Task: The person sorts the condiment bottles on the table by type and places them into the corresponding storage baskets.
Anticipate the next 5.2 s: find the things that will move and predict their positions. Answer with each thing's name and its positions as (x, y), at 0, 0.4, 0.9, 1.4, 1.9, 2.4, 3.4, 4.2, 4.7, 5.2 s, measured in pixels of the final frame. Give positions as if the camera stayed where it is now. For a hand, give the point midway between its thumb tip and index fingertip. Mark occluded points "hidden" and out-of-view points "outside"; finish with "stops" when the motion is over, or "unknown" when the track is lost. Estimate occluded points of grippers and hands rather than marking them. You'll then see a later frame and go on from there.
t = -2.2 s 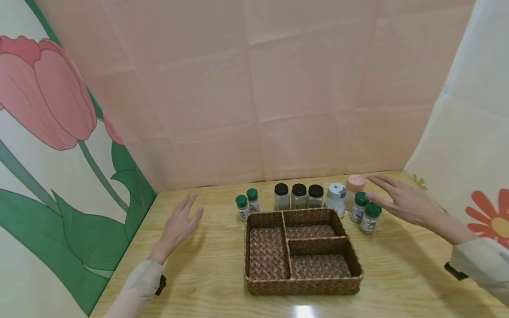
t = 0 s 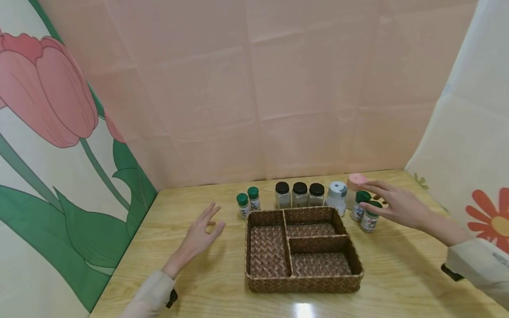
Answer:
green-capped spice bottle: (371, 217) (371, 217) (371, 217) (371, 217) (371, 217) (370, 217) (370, 217) (371, 216) (374, 210) (373, 203)
left hand: (236, 214) (241, 219) (246, 224) (251, 227) (256, 231) (259, 235) stops
right hand: (373, 197) (373, 199) (374, 203) (376, 207) (378, 207) (379, 209) (379, 210) (380, 208) (383, 202) (382, 196)

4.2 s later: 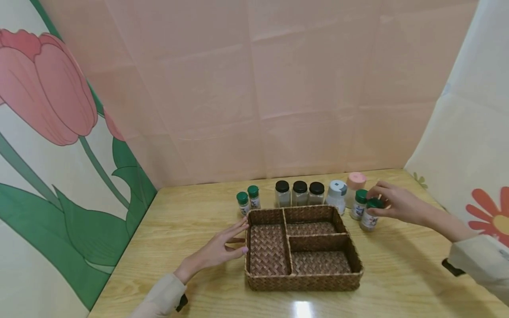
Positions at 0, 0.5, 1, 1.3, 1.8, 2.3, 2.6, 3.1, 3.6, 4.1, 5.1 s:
green-capped spice bottle: (371, 215) (374, 209) (373, 202) (370, 199) (359, 195) (347, 195) (337, 196) (324, 200) (312, 207) (304, 213) (297, 218)
right hand: (380, 206) (383, 201) (382, 194) (380, 190) (369, 187) (357, 185) (349, 186) (334, 190) (321, 198) (313, 206) (304, 212)

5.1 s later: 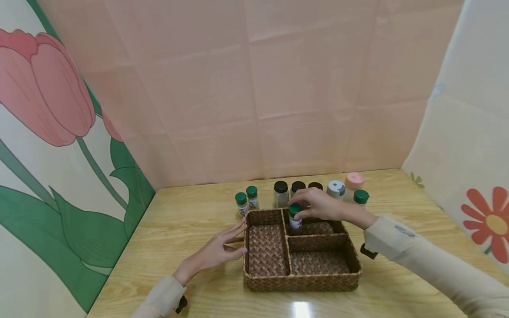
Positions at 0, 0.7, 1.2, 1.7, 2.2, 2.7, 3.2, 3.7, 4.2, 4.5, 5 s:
right hand: (303, 212) (300, 215) (300, 214) (300, 214) (301, 214) (303, 212) (308, 210) (319, 209) (325, 205) (330, 202) (343, 198)

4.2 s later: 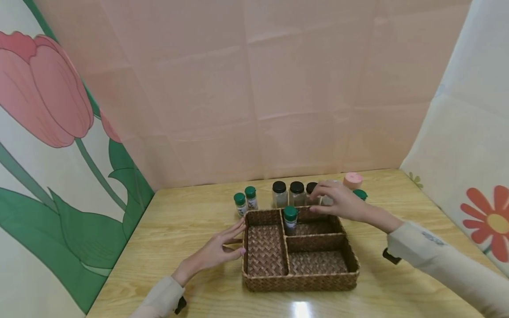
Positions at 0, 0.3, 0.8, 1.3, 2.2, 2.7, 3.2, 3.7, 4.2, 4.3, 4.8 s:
right hand: (323, 205) (328, 201) (341, 198) (352, 196) (369, 193) stops

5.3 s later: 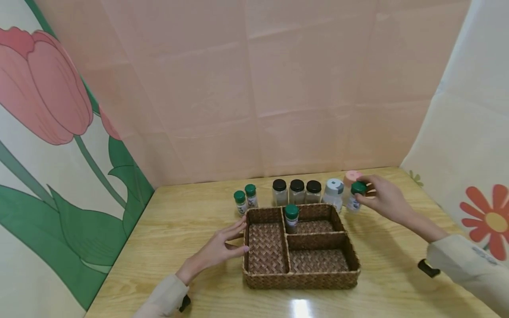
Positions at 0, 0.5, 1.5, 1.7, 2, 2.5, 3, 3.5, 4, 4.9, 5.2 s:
green-capped spice bottle with blue-print label: (355, 197) (353, 194) (342, 190) (339, 191) (334, 192) (326, 197) (318, 203) (314, 208) (310, 212) (307, 217) (307, 218)
right hand: (367, 189) (365, 184) (355, 181) (352, 182) (347, 183) (338, 189) (330, 194) (326, 199) (321, 204) (318, 210) (318, 211)

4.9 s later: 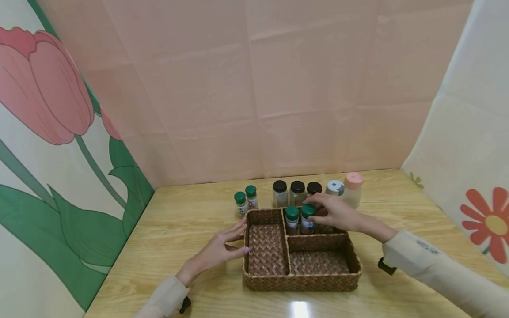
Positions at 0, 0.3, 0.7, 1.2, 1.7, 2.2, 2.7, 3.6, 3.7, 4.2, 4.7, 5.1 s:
right hand: (318, 212) (318, 212) (318, 213) (318, 213) (319, 212) (320, 211) (326, 211) (338, 199) (339, 197) (342, 190) stops

